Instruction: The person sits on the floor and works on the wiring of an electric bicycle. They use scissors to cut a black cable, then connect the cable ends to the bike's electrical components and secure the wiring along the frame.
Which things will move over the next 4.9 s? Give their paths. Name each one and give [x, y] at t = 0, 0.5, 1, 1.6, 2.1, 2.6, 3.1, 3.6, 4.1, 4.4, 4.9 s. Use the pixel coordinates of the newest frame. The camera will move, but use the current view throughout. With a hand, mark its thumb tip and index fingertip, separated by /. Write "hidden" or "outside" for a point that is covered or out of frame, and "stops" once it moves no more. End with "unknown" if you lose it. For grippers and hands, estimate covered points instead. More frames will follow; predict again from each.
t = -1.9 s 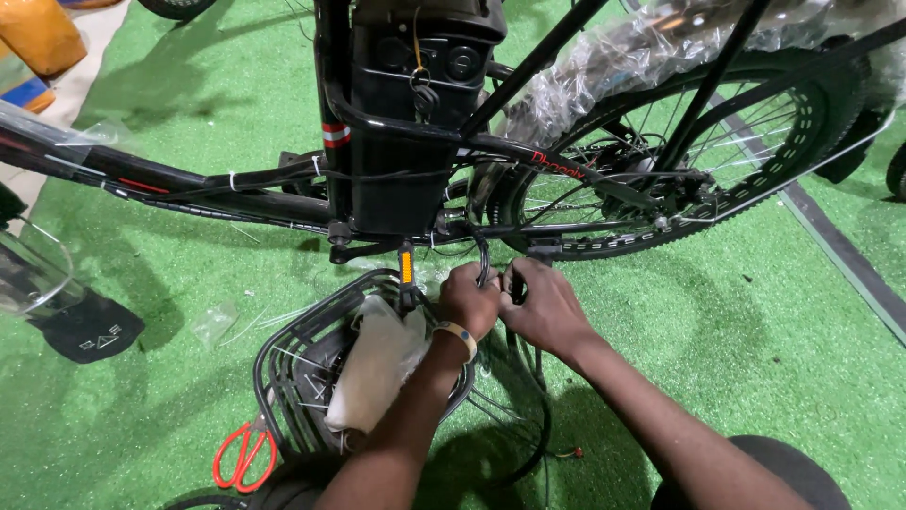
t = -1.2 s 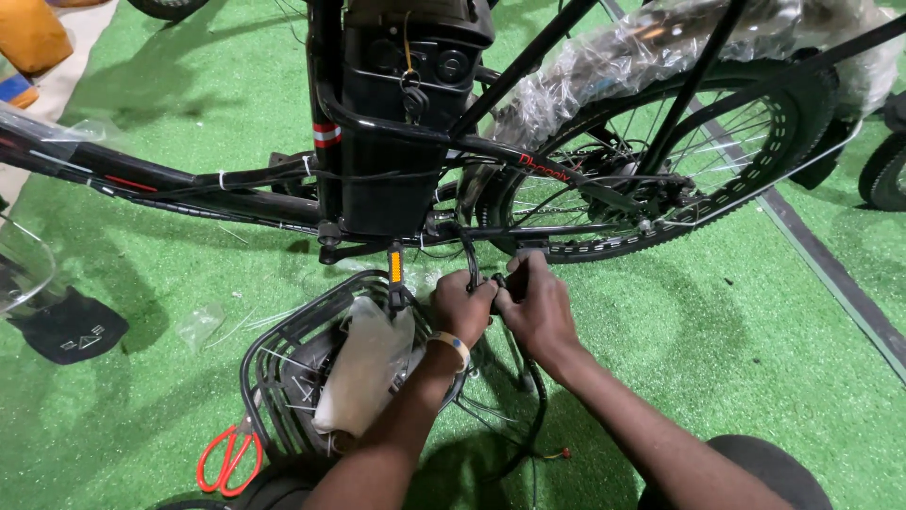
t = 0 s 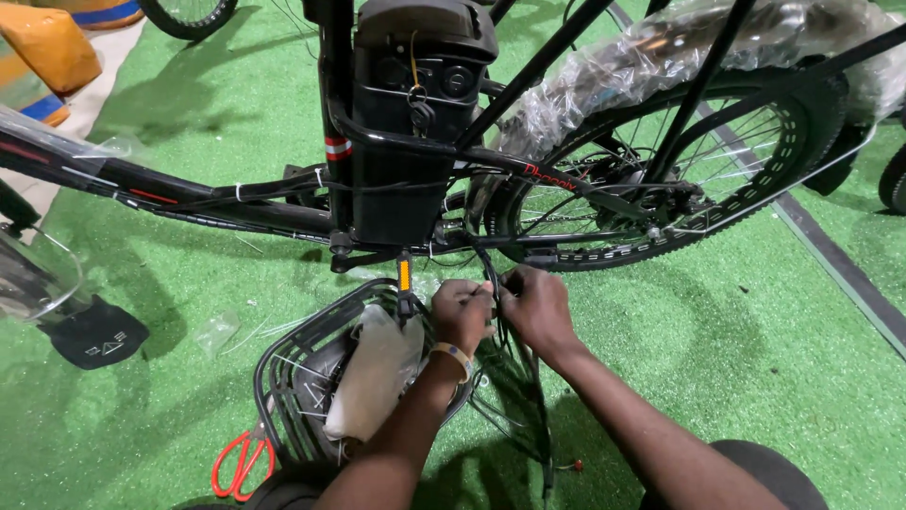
left hand: [486, 285]/[480, 289] [487, 276]/[489, 271] [494, 282]/[488, 281] [485, 273]/[487, 269] [478, 284]/[482, 291] [486, 280]/[482, 291] [486, 284]/[483, 290] [496, 300]/[482, 304] [476, 292]/[475, 295] [477, 283]/[487, 299] [483, 280]/[494, 302]

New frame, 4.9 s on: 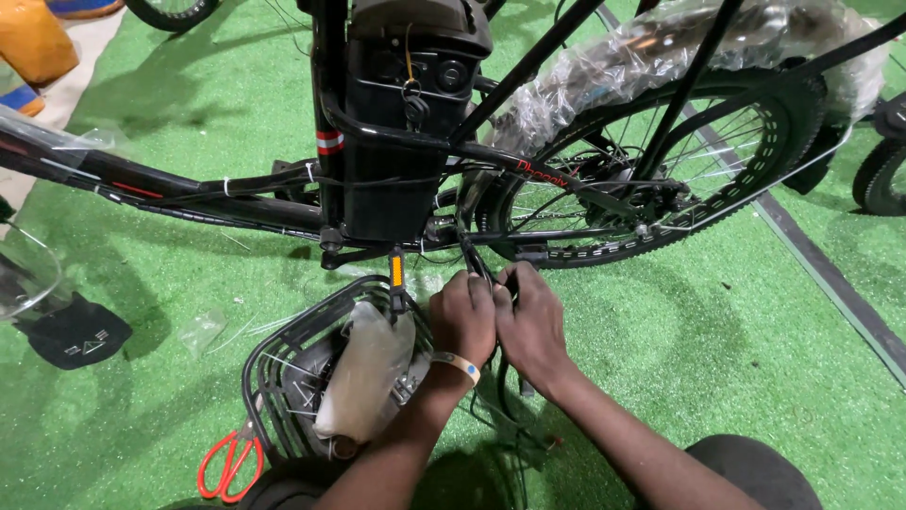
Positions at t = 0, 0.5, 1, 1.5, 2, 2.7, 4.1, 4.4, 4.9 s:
left hand: [473, 278]/[484, 300] [474, 272]/[485, 296] [475, 278]/[485, 299] [476, 272]/[484, 298] [469, 269]/[484, 283] [487, 295]/[489, 285] [478, 284]/[478, 303] [481, 297]/[477, 297] [485, 306]/[483, 323]
right hand: [500, 289]/[498, 285] [495, 291]/[497, 285] [494, 292]/[497, 289] [495, 289]/[498, 291] [498, 290]/[500, 289] [501, 289]/[500, 290] [495, 305]/[496, 305] [502, 308]/[502, 307] [502, 318]/[504, 314]

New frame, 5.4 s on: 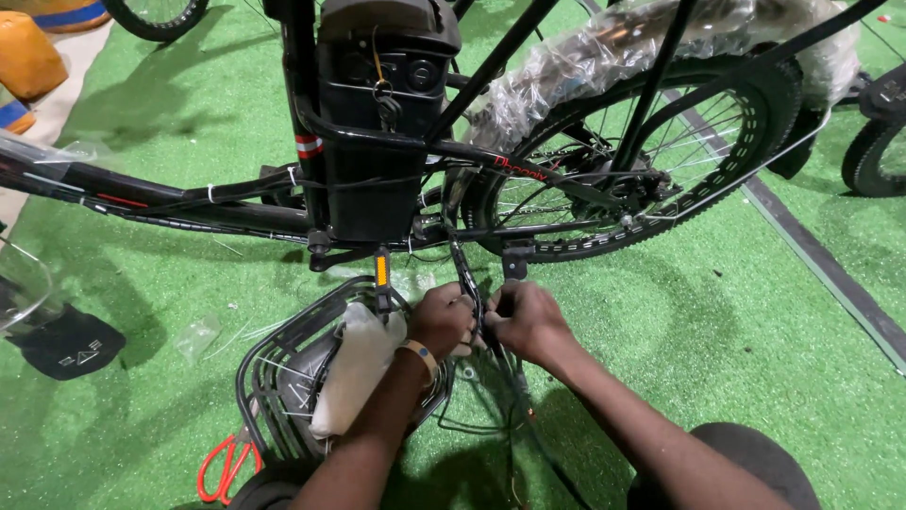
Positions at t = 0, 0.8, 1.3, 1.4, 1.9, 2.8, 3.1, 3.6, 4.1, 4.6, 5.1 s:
left hand: [467, 301]/[477, 308] [471, 304]/[470, 317] [478, 290]/[469, 314] [474, 285]/[475, 309] [478, 298]/[482, 314] [481, 310]/[477, 320] [478, 313]/[477, 322] [469, 314]/[473, 326] [477, 324]/[477, 333] [475, 332]/[474, 348] [478, 328]/[476, 334]
right hand: [487, 323]/[490, 320] [486, 316]/[488, 317] [494, 288]/[489, 296] [494, 288]/[488, 294] [499, 294]/[495, 298] [493, 320]/[492, 309] [491, 330]/[489, 319] [492, 338]/[494, 331] stops

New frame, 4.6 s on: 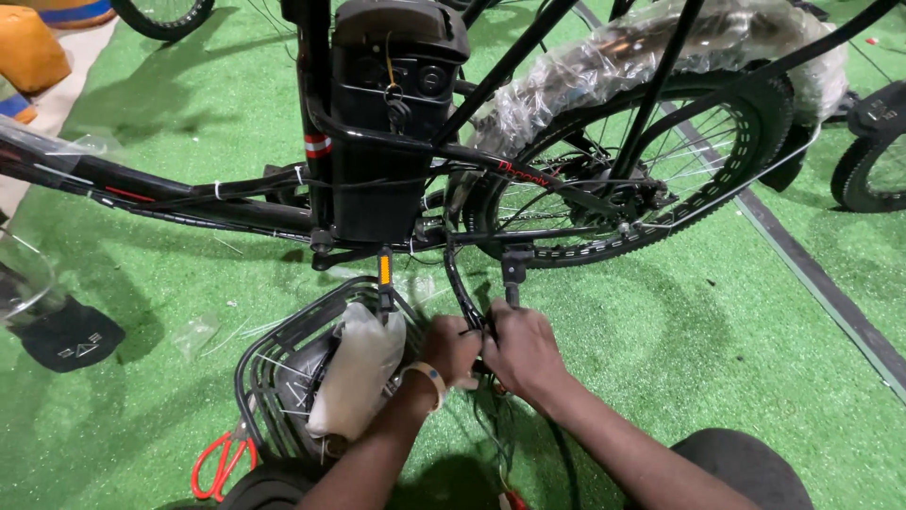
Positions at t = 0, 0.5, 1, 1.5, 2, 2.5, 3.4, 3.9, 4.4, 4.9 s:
black cable bundle with spiral wrap: [478, 327] [483, 326] [479, 326] [483, 323] [481, 326] [477, 326] [488, 325] [489, 319] [494, 314] [493, 307]
left hand: [473, 334]/[472, 349] [477, 330]/[475, 336] [485, 330]/[476, 335] [481, 334]/[479, 329] [483, 332]/[480, 339] [478, 333]/[477, 337] [473, 319]/[473, 320] [487, 316]/[483, 311] [480, 311]/[479, 328] [480, 290]/[487, 307]
right hand: [485, 337]/[493, 335] [488, 341]/[489, 338] [488, 333]/[489, 332] [492, 342]/[493, 332] [491, 345]/[495, 327] [492, 338]/[495, 326] [496, 337]/[496, 328] [498, 332]/[492, 325] [499, 310]/[499, 323] [503, 288]/[499, 297]

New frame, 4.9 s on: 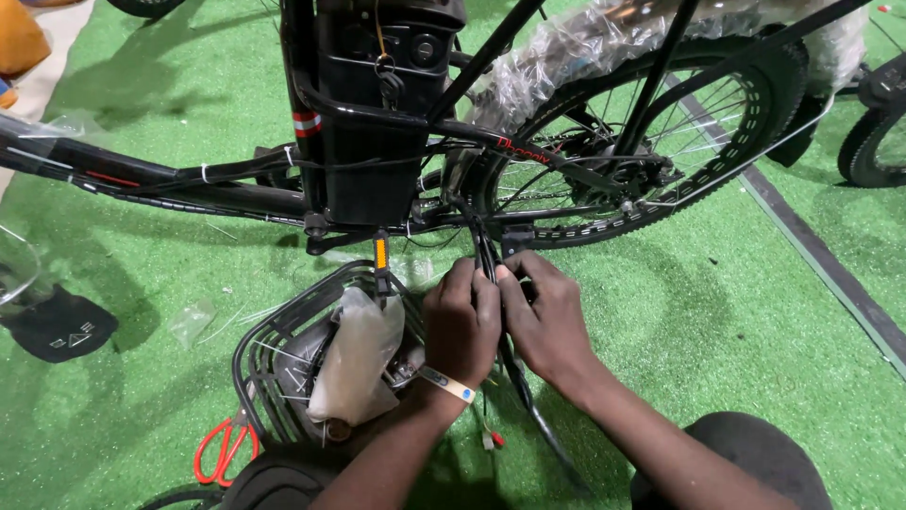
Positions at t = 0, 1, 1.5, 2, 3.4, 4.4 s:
black cable bundle with spiral wrap: [494, 290] [482, 306] [488, 304] [489, 309] [497, 331] [497, 317]
left hand: [482, 273]/[489, 291] [480, 314]/[472, 318] [484, 314]/[476, 326] [487, 315]/[473, 312] [490, 340]/[484, 343] [483, 318]/[489, 309]
right hand: [504, 270]/[500, 280] [491, 317]/[489, 306] [503, 319]/[502, 314] [502, 327]/[495, 328] [507, 348]/[502, 345] [504, 334]/[505, 338]

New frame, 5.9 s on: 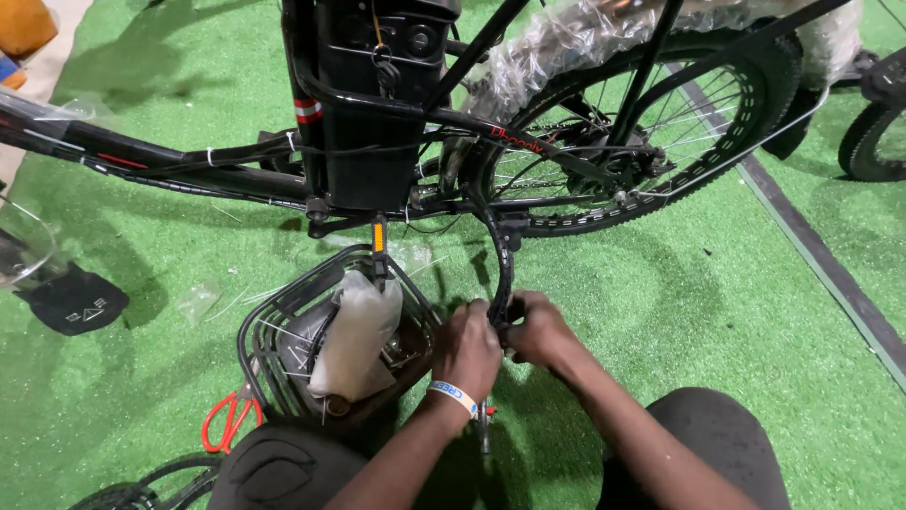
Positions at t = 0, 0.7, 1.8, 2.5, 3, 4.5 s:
left hand: [484, 324]/[488, 311] [477, 316]/[476, 312] [478, 310]/[482, 306] [481, 311]/[475, 314] [482, 305]/[481, 306] [493, 320]/[489, 315]
right hand: [501, 330]/[501, 321] [497, 325]/[490, 319] [501, 319]/[497, 314] [497, 320]/[496, 300] [502, 321]/[497, 311] [506, 329]/[506, 319]

